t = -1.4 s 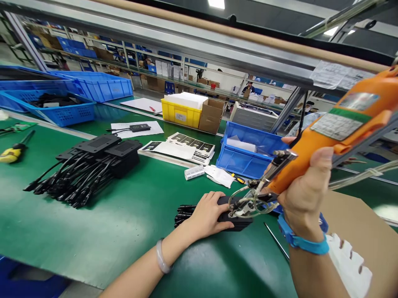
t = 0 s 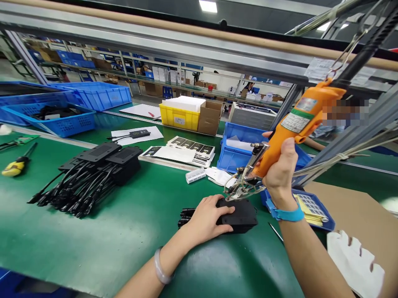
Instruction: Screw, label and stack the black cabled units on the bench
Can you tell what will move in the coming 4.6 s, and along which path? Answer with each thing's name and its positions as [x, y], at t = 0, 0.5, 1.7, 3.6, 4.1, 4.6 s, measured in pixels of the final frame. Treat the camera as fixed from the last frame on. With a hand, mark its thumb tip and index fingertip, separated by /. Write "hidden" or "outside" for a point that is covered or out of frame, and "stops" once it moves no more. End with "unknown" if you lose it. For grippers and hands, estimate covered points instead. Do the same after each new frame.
orange electric screwdriver: [287, 137] [283, 139] [257, 130] hidden [322, 158] [324, 169]
black cabled unit: [235, 212] [235, 212] [235, 212] [209, 189] [206, 193] [206, 193]
left hand: [232, 232]/[234, 210] [232, 233]/[233, 210] [230, 230]/[234, 209] [206, 197]/[205, 182] [230, 234]/[232, 211] [229, 231]/[232, 212]
right hand: [293, 137]/[266, 135] [284, 142]/[261, 143] [257, 134]/[240, 139] unknown

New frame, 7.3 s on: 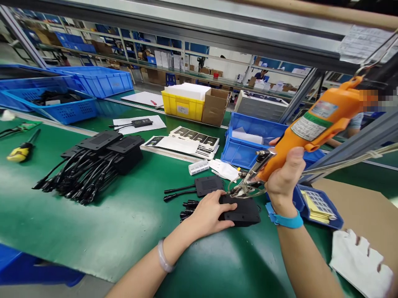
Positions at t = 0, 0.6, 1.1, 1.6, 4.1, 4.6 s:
orange electric screwdriver: [297, 138] [344, 144] [322, 157] [382, 130] hidden [377, 147]
black cabled unit: [239, 209] [239, 209] [239, 209] [239, 209] [236, 202] [210, 183]
left hand: [232, 226]/[236, 206] [233, 226]/[234, 208] [234, 226]/[235, 207] [233, 226]/[237, 207] [226, 214]/[228, 190] [209, 195]/[214, 179]
right hand: [300, 147]/[270, 147] [373, 145]/[308, 141] [328, 168]/[286, 164] outside/[337, 112] unknown

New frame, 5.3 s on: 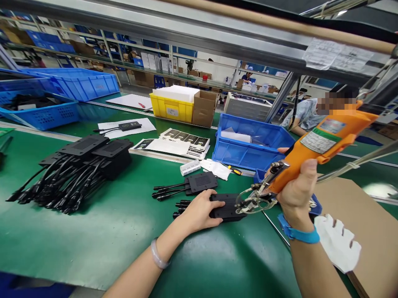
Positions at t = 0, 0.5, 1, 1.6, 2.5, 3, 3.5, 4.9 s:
orange electric screwdriver: [306, 151] [305, 160] [337, 136] [284, 141] [283, 135] [273, 141] [321, 140] [277, 126]
left hand: [220, 222]/[224, 205] [220, 222]/[224, 205] [218, 226]/[223, 206] [213, 229]/[222, 206] [225, 224]/[228, 203] [226, 223]/[229, 203] stops
right hand: [317, 159]/[281, 153] [310, 170]/[281, 161] [372, 134]/[318, 120] [290, 147]/[265, 147] [288, 140]/[263, 139] [274, 148]/[254, 148] [368, 128]/[311, 123] [283, 134]/[257, 130]

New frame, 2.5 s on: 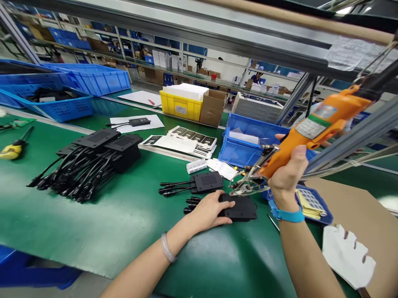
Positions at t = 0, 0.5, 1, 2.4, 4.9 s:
orange electric screwdriver: [300, 138] [288, 144] [346, 146] [294, 129] [348, 153]
black cabled unit: [238, 207] [238, 207] [238, 207] [238, 207] [211, 179]
left hand: [230, 225]/[234, 204] [231, 224]/[234, 204] [232, 222]/[233, 203] [231, 221]/[235, 203] [203, 188]/[206, 175]
right hand: [305, 144]/[276, 141] [289, 151]/[266, 150] outside/[335, 127] [302, 137]/[271, 132] [379, 160]/[316, 151]

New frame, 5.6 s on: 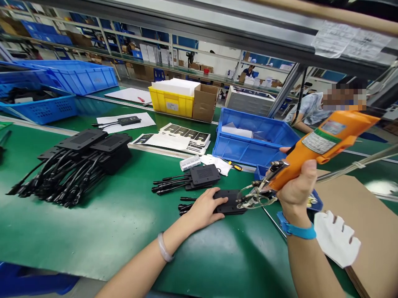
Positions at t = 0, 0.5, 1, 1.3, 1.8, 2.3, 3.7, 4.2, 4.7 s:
orange electric screwdriver: [308, 151] [306, 160] [334, 133] [300, 138] [290, 145] hidden [292, 152] [295, 138] [299, 123]
right hand: [312, 160]/[282, 154] [305, 171]/[279, 162] [353, 134]/[307, 129] [306, 145]/[279, 141] [290, 153]/[268, 152] unknown

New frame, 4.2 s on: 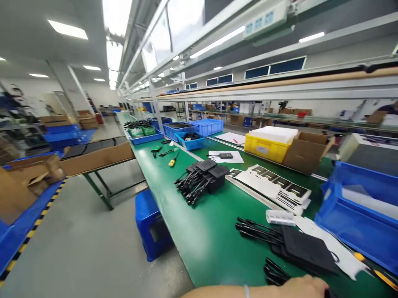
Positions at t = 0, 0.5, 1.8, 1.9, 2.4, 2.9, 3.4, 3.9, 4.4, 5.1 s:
black cabled unit: outside outside outside outside outside outside [308, 239] stops

